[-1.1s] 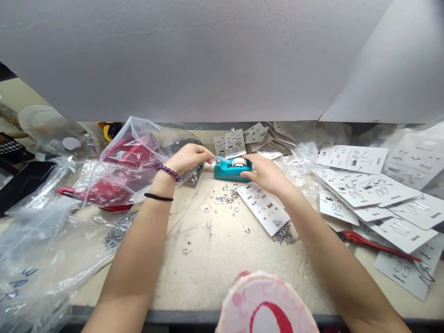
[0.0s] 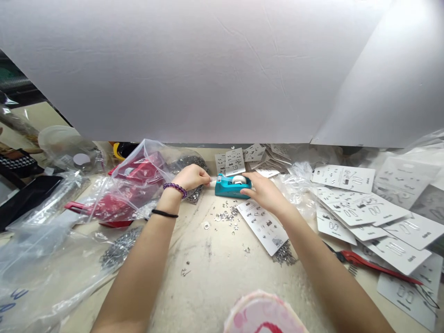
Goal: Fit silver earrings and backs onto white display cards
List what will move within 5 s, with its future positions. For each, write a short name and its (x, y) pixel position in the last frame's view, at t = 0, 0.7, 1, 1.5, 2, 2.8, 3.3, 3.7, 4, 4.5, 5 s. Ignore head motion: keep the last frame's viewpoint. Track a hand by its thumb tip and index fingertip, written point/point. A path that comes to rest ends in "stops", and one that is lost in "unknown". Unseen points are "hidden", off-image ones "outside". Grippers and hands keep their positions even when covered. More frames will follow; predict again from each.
white earring display card: (263, 227) (263, 227) (263, 227) (263, 227) (272, 227) (253, 212) stops
piece of clear tape: (213, 181) (239, 176) (248, 180) (255, 194) (256, 205) hidden hidden hidden hidden hidden hidden
left hand: (212, 180)/(209, 186) (236, 174)/(237, 178) (243, 179)/(244, 183) (253, 204)/(252, 201) (256, 209)/(253, 206) (238, 207)/(237, 197) (242, 208)/(240, 212) (241, 209)/(239, 208) (242, 211)/(244, 207) (243, 211)/(242, 205) (241, 212)/(239, 215)
right hand: (242, 190)/(239, 177) (243, 180)/(242, 174) (252, 181)/(252, 184) (273, 203)/(273, 202) (269, 207)/(268, 210) (257, 212)/(256, 214) (256, 213)/(255, 216) (254, 212)/(254, 216) stops

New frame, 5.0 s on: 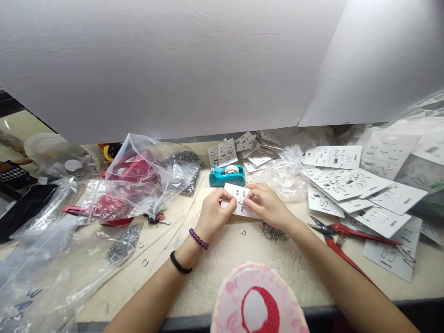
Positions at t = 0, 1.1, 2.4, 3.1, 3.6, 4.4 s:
white earring display card: (245, 202) (244, 202) (240, 199) (240, 193) (239, 189) (252, 176)
left hand: (234, 199)/(233, 203) (235, 200)/(232, 202) (241, 200)/(239, 197) (236, 197)/(237, 195) (225, 186)/(225, 176) (220, 187)/(221, 185)
right hand: (245, 200)/(246, 204) (248, 201)/(252, 208) (244, 202)/(245, 194) (243, 199)/(244, 197) (252, 189)/(254, 174) (270, 174)/(271, 171)

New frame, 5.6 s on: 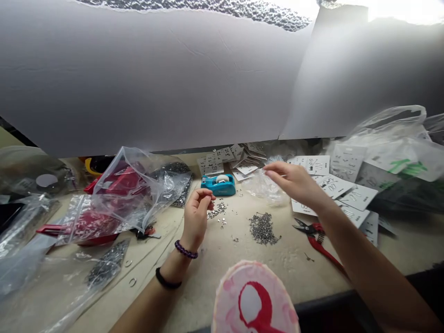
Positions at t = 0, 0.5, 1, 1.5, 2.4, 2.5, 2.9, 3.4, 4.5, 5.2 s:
white earring display card: hidden (315, 191) (302, 183) (302, 192) (211, 187) (210, 187) (211, 190) (216, 195) (221, 193) (229, 192)
left hand: (210, 195)/(211, 194) (212, 197)/(212, 195) (212, 196)/(215, 197) (214, 198)/(217, 198) (210, 191)/(215, 187) (207, 190)/(214, 186) (203, 187)/(210, 181) (207, 191)/(218, 187) (216, 199)/(219, 188) (223, 199)/(227, 194)
right hand: (267, 172)/(261, 170) (305, 182)/(307, 177) (300, 184)/(303, 178) (303, 183)/(305, 177) (252, 193)/(247, 181) (256, 186)/(251, 178) (266, 207)/(263, 201) (262, 215)/(257, 213) (251, 198)/(250, 200) (253, 199)/(251, 197)

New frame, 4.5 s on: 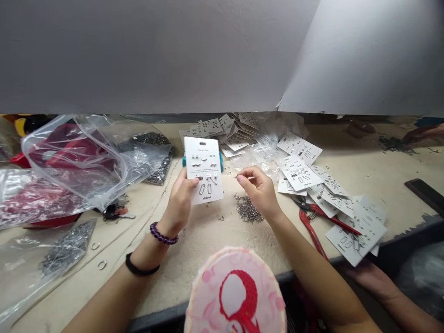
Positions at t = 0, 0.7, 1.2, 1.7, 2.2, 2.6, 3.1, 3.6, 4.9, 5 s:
white earring display card: (204, 170) (216, 169) (187, 171) (185, 165) (173, 159) (146, 152) (155, 155) (160, 157) stops
teal tape dispenser: (221, 162) (221, 162) (221, 162) (221, 162) (221, 162) (197, 161) (202, 166) stops
left hand: (199, 177)/(203, 164) (207, 177)/(213, 171) (196, 176)/(212, 167) (189, 173)/(201, 169) (164, 164)/(189, 158) (144, 159)/(163, 148) (158, 160)/(172, 151) (159, 163)/(174, 156) (162, 164)/(175, 160) (162, 164)/(176, 159)
right hand: (240, 177)/(239, 179) (243, 178)/(241, 175) (241, 179)/(241, 180) (238, 184)/(234, 186) (212, 155)/(212, 141) (203, 171)/(200, 154) (188, 150)/(186, 152) (194, 154)/(199, 157) (187, 153)/(185, 155) (184, 153)/(184, 155)

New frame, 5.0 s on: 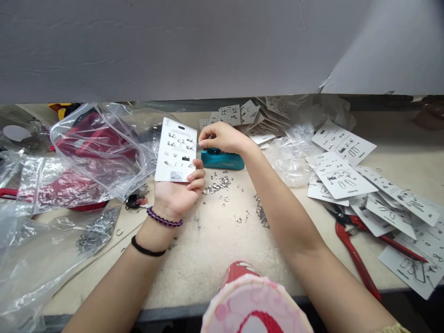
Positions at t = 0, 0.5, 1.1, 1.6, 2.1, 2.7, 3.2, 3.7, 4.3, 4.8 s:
white earring display card: (176, 152) (166, 150) (167, 151) (166, 148) (199, 138) (185, 134) (186, 134) (185, 133) (182, 141) (182, 145)
piece of clear tape: hidden (198, 150) (195, 146) (187, 107) (204, 79) (187, 150) hidden hidden hidden hidden
left hand: (178, 156)/(192, 152) (164, 154)/(182, 151) (167, 156)/(183, 149) (169, 155)/(182, 149) (170, 154)/(195, 149) (186, 157)/(178, 153) (187, 159)/(179, 157) (186, 159)/(176, 157) (185, 153)/(181, 148) (193, 157)/(183, 152)
right hand: (201, 145)/(201, 147) (198, 145)/(198, 148) (198, 144)/(198, 149) (192, 110)/(192, 115) (204, 110)/(208, 89) (194, 148)/(195, 157) (194, 153)/(198, 162) (191, 153)/(215, 159) (195, 166)/(210, 168) (201, 169)/(215, 171)

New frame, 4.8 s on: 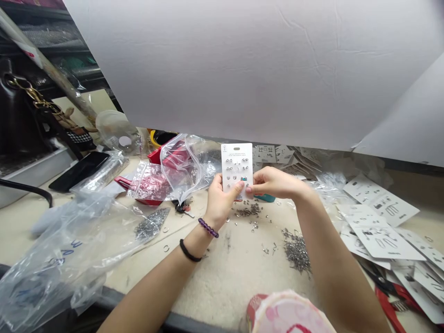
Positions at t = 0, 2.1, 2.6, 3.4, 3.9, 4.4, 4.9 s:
white earring display card: (237, 170) (236, 174) (237, 172) (215, 161) (215, 160) (216, 163) (217, 165)
left hand: (245, 181)/(234, 176) (242, 180)/(236, 172) (242, 179)/(237, 171) (223, 169)/(215, 159) (221, 169)/(214, 158) (220, 170)/(215, 160) (221, 171)/(216, 161)

